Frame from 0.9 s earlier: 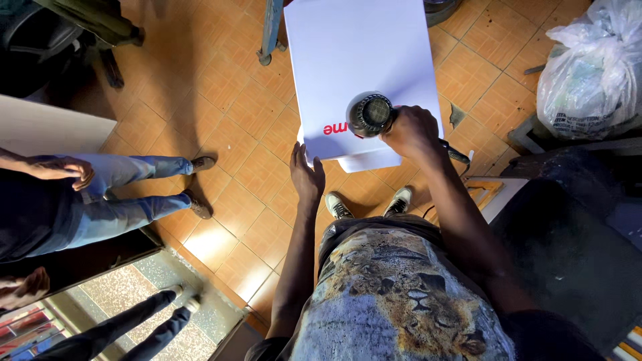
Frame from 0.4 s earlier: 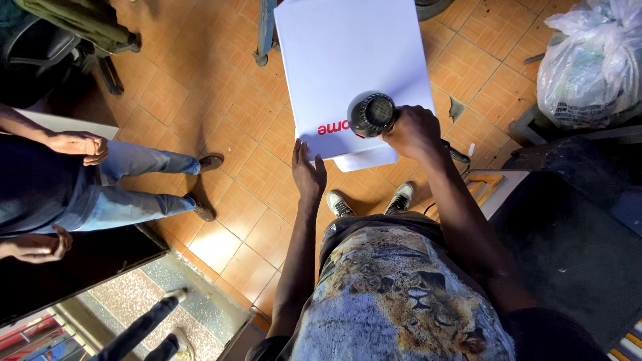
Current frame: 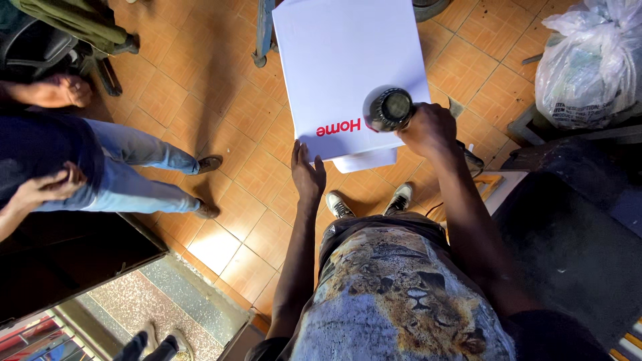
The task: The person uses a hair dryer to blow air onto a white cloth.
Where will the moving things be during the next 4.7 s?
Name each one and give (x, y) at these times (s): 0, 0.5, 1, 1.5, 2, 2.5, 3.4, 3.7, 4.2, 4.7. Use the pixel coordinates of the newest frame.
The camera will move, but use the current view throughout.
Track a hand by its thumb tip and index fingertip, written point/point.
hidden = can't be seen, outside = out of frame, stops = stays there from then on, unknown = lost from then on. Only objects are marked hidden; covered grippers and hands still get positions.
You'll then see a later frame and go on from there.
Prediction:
black hair dryer: (389, 109) (405, 103) (402, 117) (387, 116) (388, 112) (360, 123) (337, 128) (337, 130) (358, 130) (393, 125)
white cloth with red logo on a printing board: (351, 76) (351, 76) (351, 76) (351, 76) (351, 76) (352, 79) (325, 79) (266, 76) (200, 66) (176, 24)
left hand: (318, 159)/(305, 145) (322, 158)/(307, 143) (318, 161)/(304, 145) (318, 162)/(305, 147) (318, 157)/(313, 146) (316, 159)/(303, 145) (312, 163)/(301, 151) (310, 165)/(296, 150) (328, 155)/(329, 149) (349, 143)/(351, 137)
right hand: (402, 125)/(410, 123) (415, 121)/(423, 120) (414, 135)/(422, 133) (398, 133)/(406, 129) (397, 131)/(407, 126) (371, 139)/(378, 134) (348, 141)/(357, 137) (350, 144)/(358, 143) (366, 146)/(377, 145) (405, 140)/(405, 145)

